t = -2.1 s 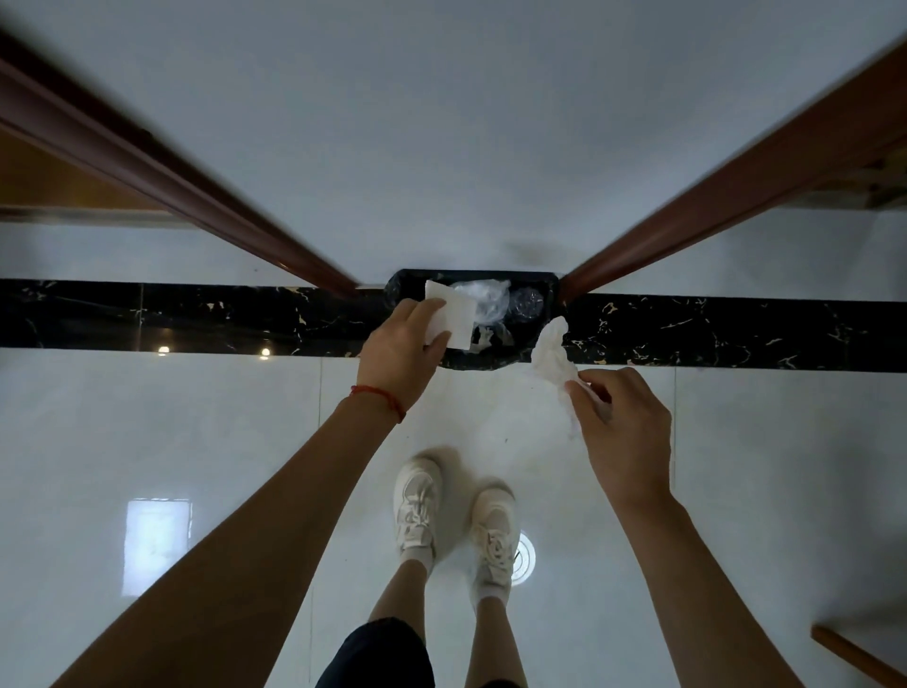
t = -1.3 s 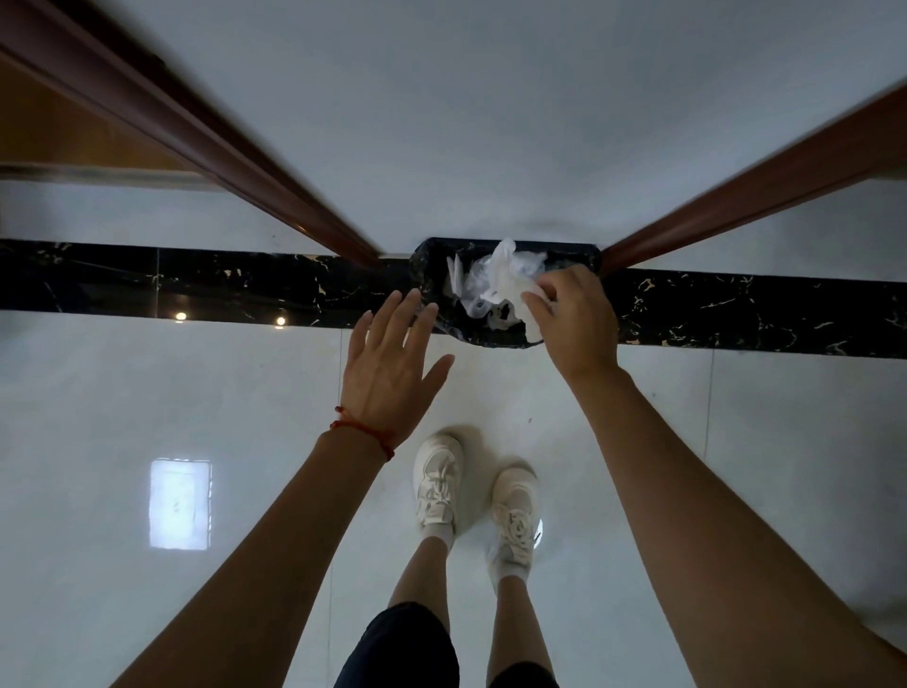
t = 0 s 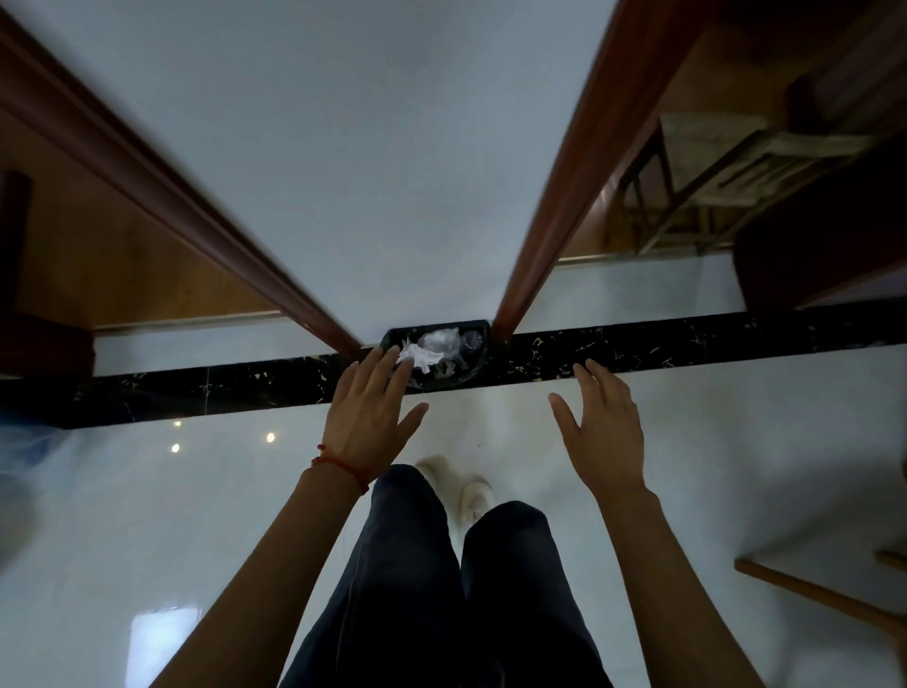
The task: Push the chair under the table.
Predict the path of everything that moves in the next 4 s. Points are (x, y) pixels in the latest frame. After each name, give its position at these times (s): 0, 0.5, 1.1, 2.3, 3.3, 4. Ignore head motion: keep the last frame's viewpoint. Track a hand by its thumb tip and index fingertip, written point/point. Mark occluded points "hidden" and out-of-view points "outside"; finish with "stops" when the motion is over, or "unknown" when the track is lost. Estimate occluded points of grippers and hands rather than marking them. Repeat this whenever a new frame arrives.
wooden dining chair: (836, 599) (836, 599) (836, 599) (836, 599) outside outside
left hand: (418, 408)/(402, 363) (497, 369)/(498, 318) (685, 585)/(715, 527) outside outside outside
right hand: (553, 395)/(578, 364) (655, 456)/(696, 441) outside outside outside outside

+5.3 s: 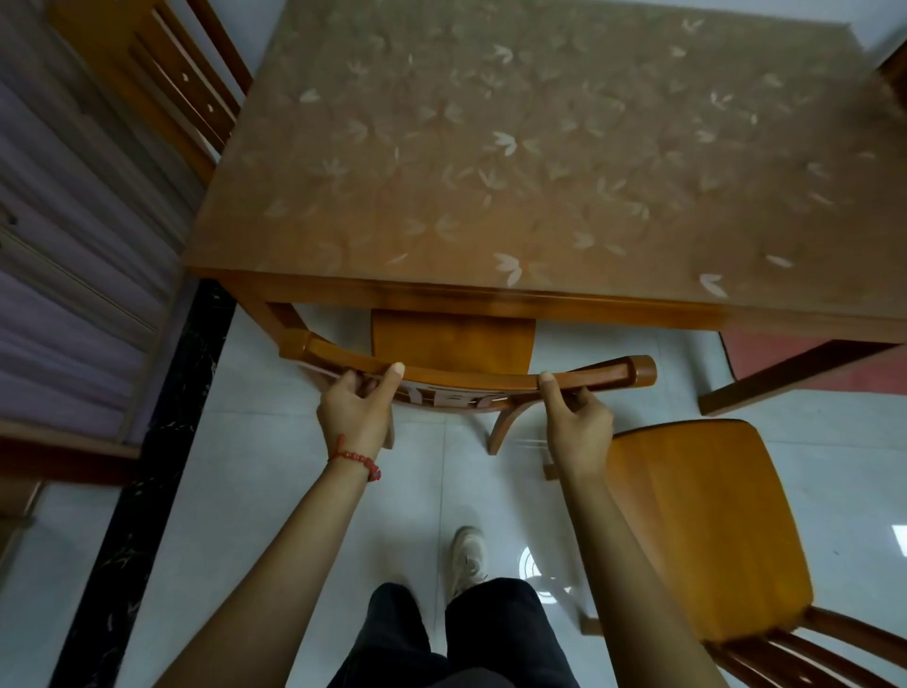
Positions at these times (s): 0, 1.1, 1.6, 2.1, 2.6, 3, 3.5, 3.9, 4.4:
wooden dining chair: (453, 366) (465, 315) (461, 320) (455, 330) stops
left hand: (394, 362)/(387, 382) (410, 270)/(408, 289) (402, 281)/(384, 282) (400, 418)/(378, 377) (435, 559)/(439, 501) outside outside outside outside
right hand: (544, 375)/(541, 388) (544, 281)/(541, 305) (546, 291)/(549, 309) (556, 435)/(594, 401) (632, 682)/(687, 658) outside outside outside outside

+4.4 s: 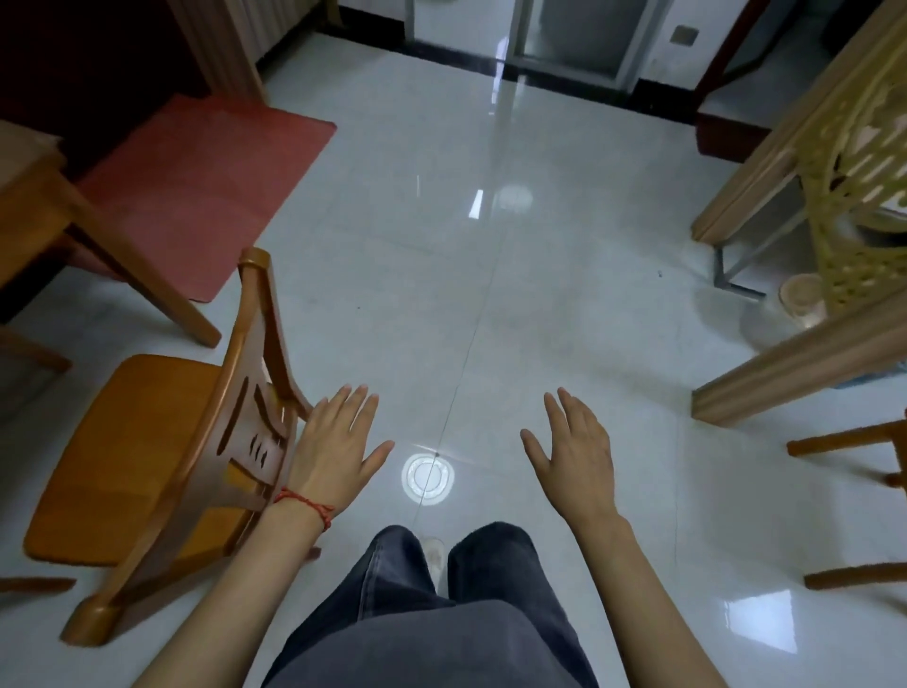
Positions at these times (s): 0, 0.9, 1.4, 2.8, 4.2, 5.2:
wooden dining chair: (177, 461) (177, 461) (217, 453) (144, 448) (28, 421) (17, 424)
left hand: (392, 420)/(360, 417) (296, 463)/(266, 507) (194, 468)/(155, 518) (27, 488)/outside outside outside
right hand: (526, 431)/(551, 397) (340, 341)/(317, 311) (261, 338)/(237, 314) (131, 341)/(109, 315) outside outside

